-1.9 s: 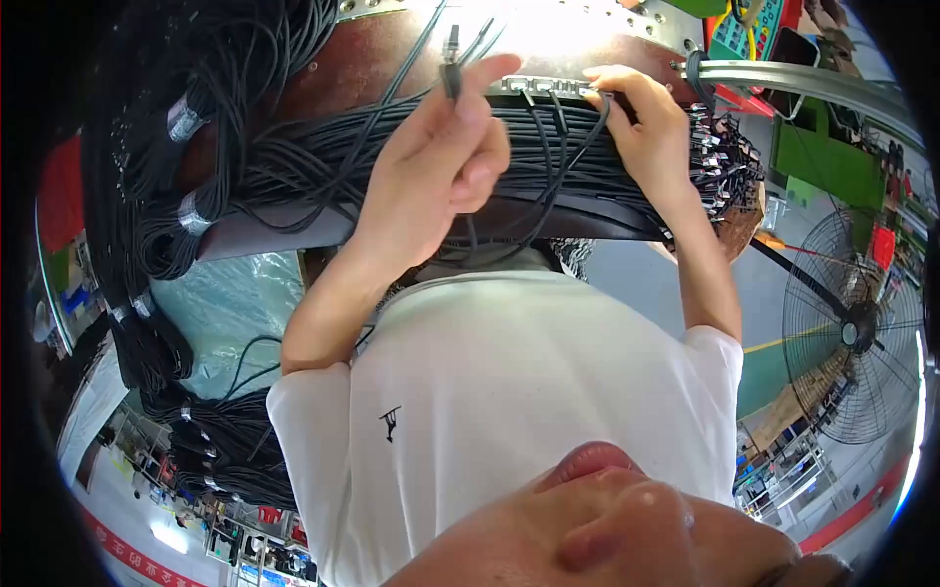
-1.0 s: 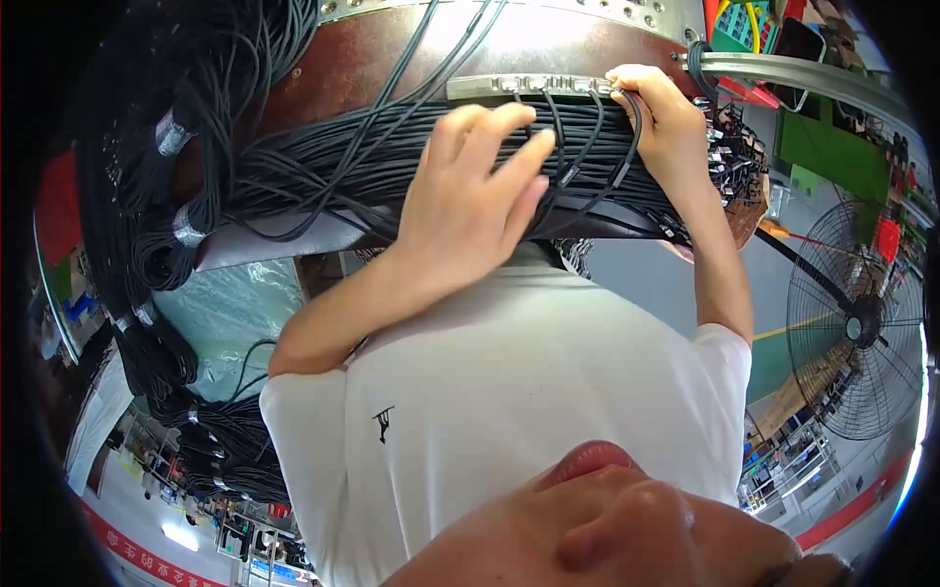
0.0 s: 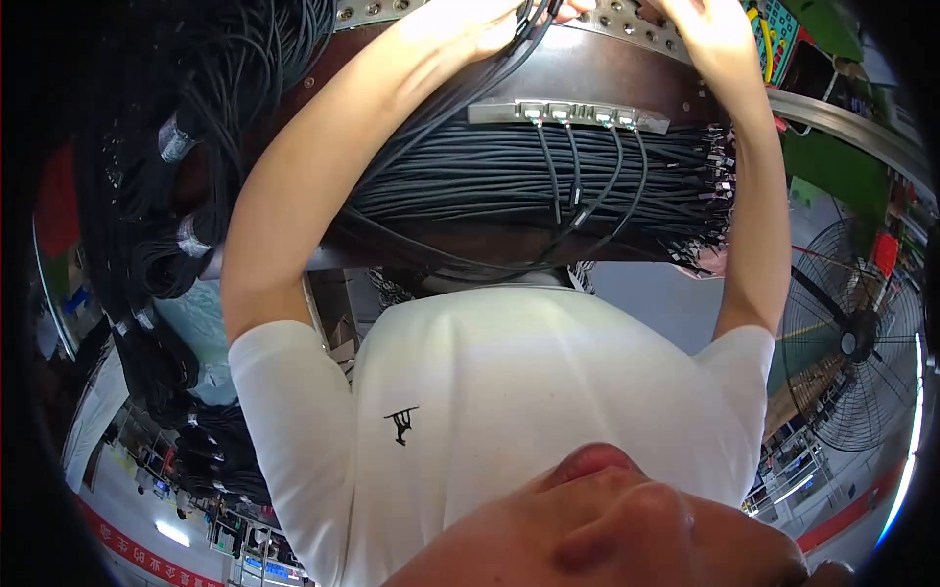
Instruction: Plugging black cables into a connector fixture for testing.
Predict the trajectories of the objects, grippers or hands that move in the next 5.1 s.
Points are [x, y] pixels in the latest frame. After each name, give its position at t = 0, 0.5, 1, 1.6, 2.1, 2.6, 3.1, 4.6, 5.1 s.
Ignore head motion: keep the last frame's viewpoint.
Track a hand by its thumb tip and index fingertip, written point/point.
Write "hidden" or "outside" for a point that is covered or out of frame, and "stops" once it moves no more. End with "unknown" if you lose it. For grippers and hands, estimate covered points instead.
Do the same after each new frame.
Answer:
bunch of black cables: [514, 51] [510, 113] hidden hidden hidden hidden hidden hidden hidden
bunch of black cables: [595, 191] [595, 191] [595, 191] [491, 38] [534, 41] [540, 35] [517, 73] stops
black plastic molding runner: hidden hidden [545, 42] [545, 42] [545, 42] [545, 42] [545, 42] [545, 42] [798, 214]
left hand: outside [539, 25]/[575, 79] [109, 204]/[106, 236] outside outside outside [384, 213]/[413, 177] [596, 250]/[611, 175] [366, 143]/[363, 109]
right hand: [657, 11]/outside outside [586, 76]/[587, 47] outside outside outside [758, 151]/[769, 121] [610, 86]/[608, 51] [798, 210]/[806, 178]

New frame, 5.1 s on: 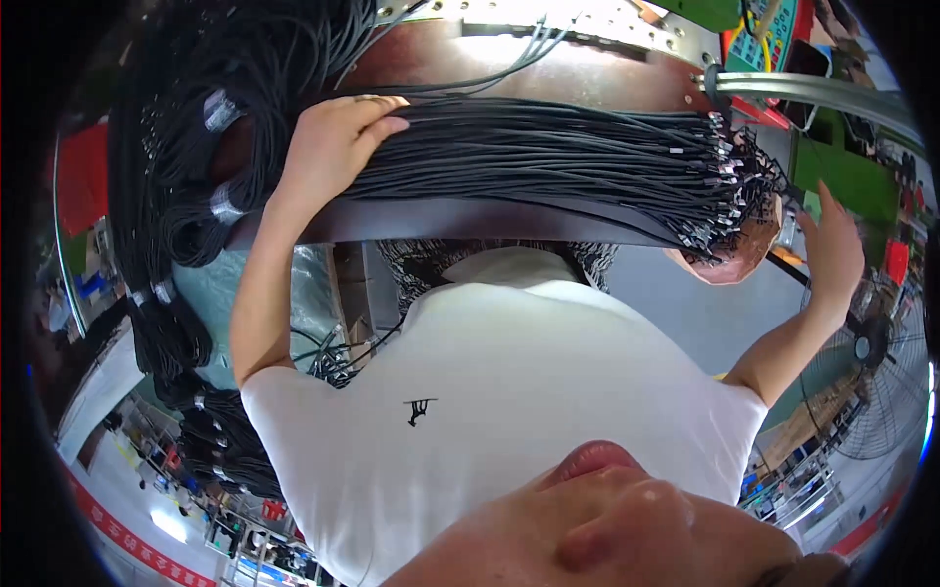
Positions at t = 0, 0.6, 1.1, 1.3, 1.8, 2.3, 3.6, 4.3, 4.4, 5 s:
metal connector fixture bar: [555, 32] [565, 53] [576, 113] [576, 113] [576, 113] [576, 113] [570, 114] [580, 120] stops
bunch of black cables: [532, 51] [532, 51] [532, 51] [532, 51] [532, 51] [532, 51] [532, 51] [532, 51] [532, 51] [557, 57]
bunch of black cables: hidden [623, 167] [598, 156] [576, 158] [529, 177] [541, 181] [580, 192] [604, 202] [626, 188] [600, 193]
left hand: [404, 126]/[402, 96] [620, 187]/[584, 173] [617, 176]/[629, 189] [595, 172]/[605, 178] [532, 166]/[553, 182] [534, 144]/[560, 181] [571, 142]/[588, 188] [629, 159]/[634, 206] [648, 205]/[631, 250] outside
right hand: [803, 202]/[810, 171] [615, 53]/[610, 30] [653, 113]/[632, 101] [584, 136]/[559, 139] [605, 118]/[604, 106] [585, 115]/[576, 100] [624, 122]/[623, 116] [636, 116]/[644, 96] [634, 118]/[643, 102] [686, 79]/[680, 68]

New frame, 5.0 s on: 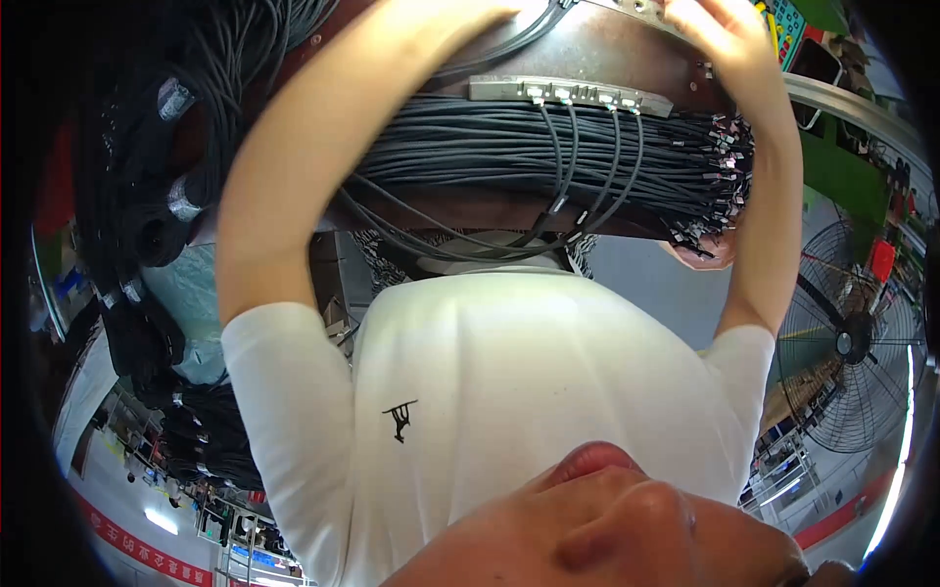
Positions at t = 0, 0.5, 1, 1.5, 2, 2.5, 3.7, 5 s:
metal connector fixture bar: hidden hidden hidden outside [549, 12] stops
metal connector fixture bar: [571, 94] [571, 94] [571, 94] [571, 94] [518, 46] hidden hidden hidden
bunch of black cables: [536, 26] [531, 18] [532, 70] hidden hidden hidden hidden hidden
bunch of black cables: [592, 179] [592, 179] [592, 179] [592, 179] [557, 148] [501, 0] [531, 25] [531, 25]
black plastic molding runner: hidden hidden hidden outside [519, 14] stops
left hand: outside outside [548, 5]/[574, 40] unknown
right hand: [680, 55]/[674, 43] outside outside outside [567, 64]/[558, 45] outside [689, 45]/[700, 12] [620, 271]/[617, 255]

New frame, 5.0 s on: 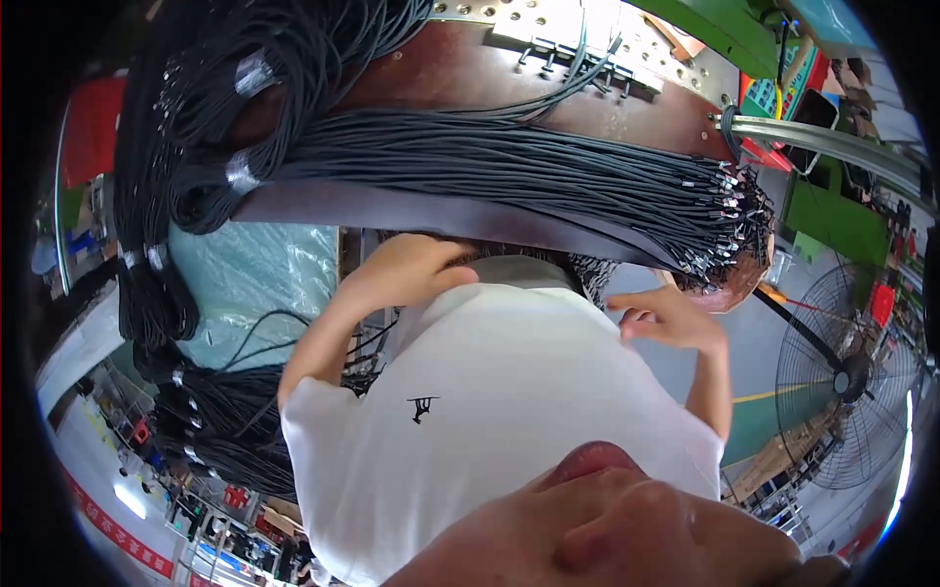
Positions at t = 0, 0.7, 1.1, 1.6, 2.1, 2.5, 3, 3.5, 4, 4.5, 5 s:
metal connector fixture bar: [576, 56] [576, 56] [576, 56] [608, 134] [609, 138] [609, 138] [609, 138] [609, 138] [600, 134] [616, 135] [608, 135]
bunch of black cables: hidden hidden hidden [641, 197] [573, 213] [552, 188] [581, 207] [598, 202] [614, 199] [643, 178] [624, 202]
black plastic molding runner: [576, 66] [623, 68] hidden hidden hidden hidden hidden hidden hidden hidden hidden
left hand: [471, 274]/[474, 251] [449, 118]/[447, 100] [576, 200]/[554, 177] [641, 219]/[648, 237] [578, 202]/[592, 231] [555, 181]/[579, 183] [583, 205]/[590, 225] [615, 183]/[620, 220] [595, 159]/[616, 189] [641, 227]/[625, 225] [558, 58]/[542, 71]
right hand: [635, 309]/[633, 295] [652, 71]/[672, 72] [759, 225]/[769, 208] [636, 150]/[629, 123] [595, 206]/[599, 186] [596, 137]/[594, 126] [633, 143]/[636, 131] [625, 172]/[620, 147] [637, 147]/[642, 139] [682, 161]/[683, 151] [653, 157]/[664, 152]

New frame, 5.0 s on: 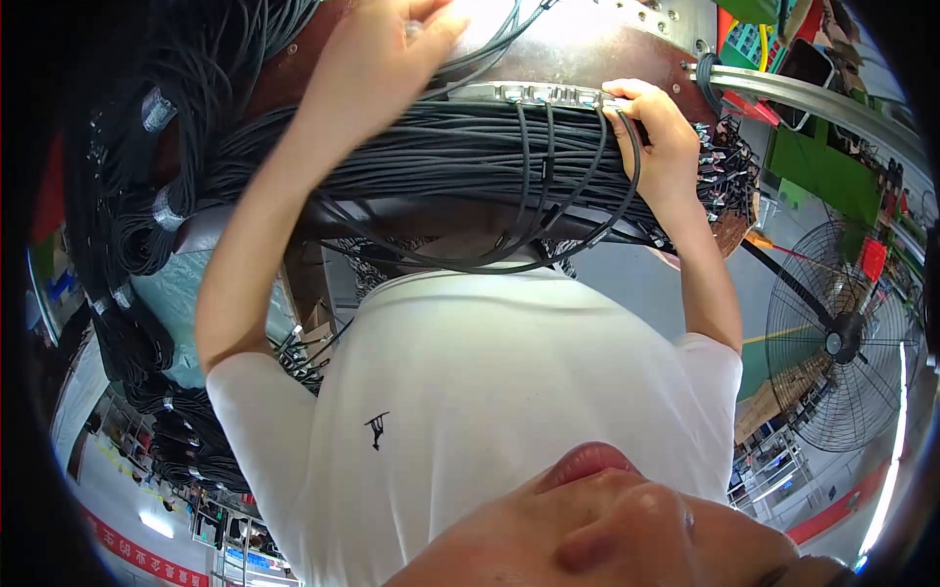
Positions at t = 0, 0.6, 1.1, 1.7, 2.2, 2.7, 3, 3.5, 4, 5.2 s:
bunch of black cables: [570, 173] [555, 183] [555, 183] [555, 183] [501, 11] [492, 8] [509, 10] [456, 54] stops
left hand: [463, 11]/[451, 30] outside outside unknown
right hand: [608, 110]/[619, 103] outside outside [575, 79]/[579, 47] outside outside outside outside [623, 244]/[633, 225] [584, 42]/[607, 12]

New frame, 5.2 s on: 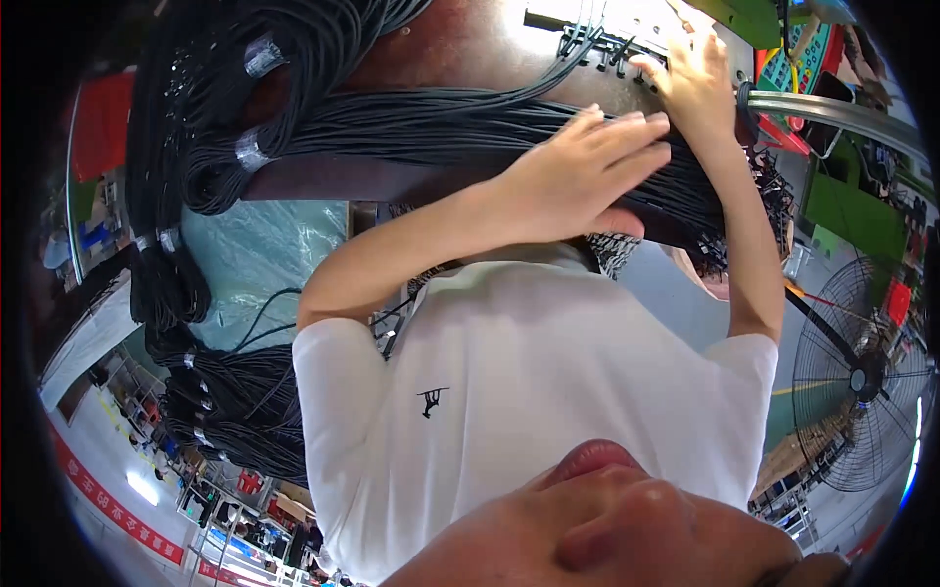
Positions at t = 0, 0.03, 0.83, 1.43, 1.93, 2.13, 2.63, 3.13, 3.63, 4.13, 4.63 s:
metal connector fixture bar: [602, 28] [602, 28] [594, 33] [623, 44] [610, 103] stops
bunch of black cables: hidden hidden hidden [716, 200] [632, 169] [627, 149] [581, 131] [560, 152] [571, 148] [584, 146] [590, 155]
left hand: [613, 230]/[643, 151] [608, 209]/[627, 127] [447, 130]/[450, 108] [741, 207]/[718, 225] [626, 187]/[635, 193] [629, 169]/[637, 179] [602, 131]/[618, 145] [563, 142]/[581, 139] [574, 131]/[597, 161] [581, 113]/[604, 154] [599, 125]/[614, 164]
right hand: [645, 65]/[664, 41] [639, 64]/[661, 33] [627, 46]/[630, 32] [655, 56]/[642, 33] [730, 103]/[672, 66] [648, 84]/[623, 86] [677, 123]/[674, 100] [631, 97]/[623, 84] [630, 118]/[617, 102] [623, 115]/[633, 111] [634, 117]/[633, 105]

